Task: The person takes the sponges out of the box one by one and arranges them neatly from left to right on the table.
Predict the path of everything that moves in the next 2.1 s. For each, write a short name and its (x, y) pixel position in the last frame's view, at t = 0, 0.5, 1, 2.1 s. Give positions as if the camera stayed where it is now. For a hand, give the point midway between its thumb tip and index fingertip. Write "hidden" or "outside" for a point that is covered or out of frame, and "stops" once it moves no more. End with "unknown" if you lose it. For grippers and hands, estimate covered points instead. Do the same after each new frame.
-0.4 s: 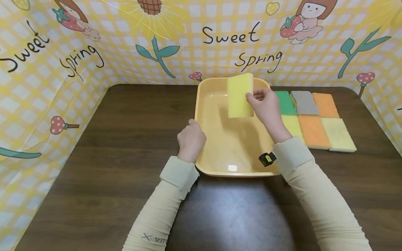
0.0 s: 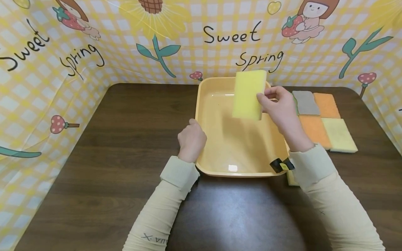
yellow sponge: (249, 95) (263, 100) (270, 109) (312, 131)
right hand: (253, 95) (268, 100) (276, 108) (317, 130)

